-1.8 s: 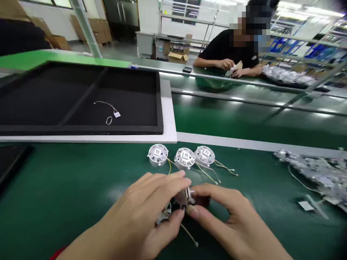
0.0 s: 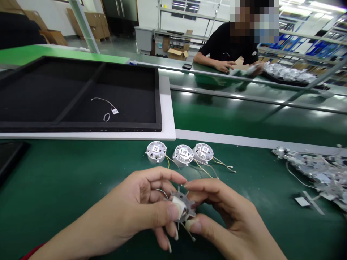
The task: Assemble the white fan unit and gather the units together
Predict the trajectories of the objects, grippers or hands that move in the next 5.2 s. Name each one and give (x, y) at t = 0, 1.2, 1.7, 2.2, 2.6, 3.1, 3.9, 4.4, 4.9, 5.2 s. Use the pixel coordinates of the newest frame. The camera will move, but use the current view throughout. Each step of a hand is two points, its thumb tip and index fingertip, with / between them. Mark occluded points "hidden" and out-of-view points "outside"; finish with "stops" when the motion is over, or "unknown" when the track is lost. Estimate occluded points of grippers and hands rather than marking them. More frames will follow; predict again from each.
white spoked plate with square module: (182, 207) (182, 207) (183, 207) (181, 202) (179, 201) (181, 198) (170, 204) (176, 205) (191, 193) (172, 211)
left hand: (186, 209)/(189, 183) (189, 200)/(188, 191) (190, 207)/(186, 195) (189, 203)/(185, 192) (186, 198)/(185, 185) (182, 201)/(183, 185) (146, 227)/(168, 205) (152, 231)/(170, 208) (165, 241)/(179, 189) (170, 232)/(169, 214)
right hand: (181, 215)/(178, 192) (189, 196)/(192, 222) (186, 191)/(188, 218) (180, 187)/(187, 216) (179, 205)/(181, 213) (175, 208)/(182, 228) (169, 207)/(183, 227) (174, 209)/(191, 226) (190, 195)/(196, 213) (165, 216)/(171, 233)

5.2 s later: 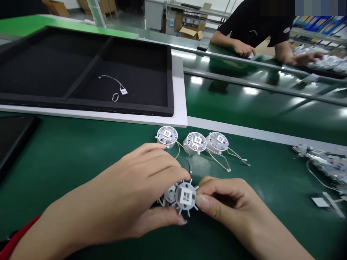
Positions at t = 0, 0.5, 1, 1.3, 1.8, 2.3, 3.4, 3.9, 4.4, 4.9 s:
white spoked plate with square module: (186, 196) (174, 194) (173, 195) (173, 193) (173, 193) (173, 191) (171, 195) (168, 194) (169, 193) (141, 157)
round white fan housing: (171, 195) (172, 196) (172, 196) (172, 195) (173, 195) (172, 192) (171, 198) (168, 195) (169, 195) (141, 159)
round white wired fan unit: (196, 142) (196, 142) (196, 142) (196, 142) (196, 142) (196, 142) (191, 137) stops
left hand: (183, 216)/(182, 199) (166, 211)/(182, 187) (169, 204)/(182, 191) (168, 203)/(180, 188) (175, 204)/(180, 187) (173, 185)/(172, 174) (176, 234)/(184, 188) (168, 160)/(167, 137) (185, 196)/(174, 167) (142, 163)/(158, 150)
right hand: (181, 201)/(185, 217) (182, 191)/(185, 205) (184, 190)/(185, 202) (188, 189)/(184, 199) (198, 196)/(188, 209) (182, 205)/(179, 190) (192, 146)/(190, 127) (182, 150)/(176, 133) (188, 141)/(183, 126) (193, 142)/(184, 127)

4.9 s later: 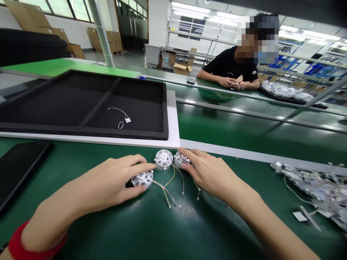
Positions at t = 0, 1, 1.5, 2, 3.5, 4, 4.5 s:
white spoked plate with square module: (142, 177) (166, 184) (167, 185) (168, 186) (194, 113) (192, 94) (192, 87)
round white fan housing: (142, 179) (166, 186) (167, 188) (167, 188) (193, 114) (192, 95) (192, 88)
round white wired fan unit: (164, 159) (162, 163) (162, 167) (162, 168) (190, 103) hidden hidden
round white wired fan unit: (182, 159) (178, 158) (178, 158) (175, 159) hidden hidden hidden
left hand: (143, 182)/(157, 171) (163, 193)/(166, 155) (164, 195)/(164, 155) (157, 203)/(163, 152) (196, 121)/(198, 92) (194, 97)/(196, 89) (194, 90)/(195, 85)
right hand: (185, 163)/(178, 149) (154, 213)/(165, 151) (154, 220)/(158, 155) (163, 216)/(159, 155) (193, 132)/(185, 92) (191, 98)/(189, 87) (191, 90)/(189, 85)

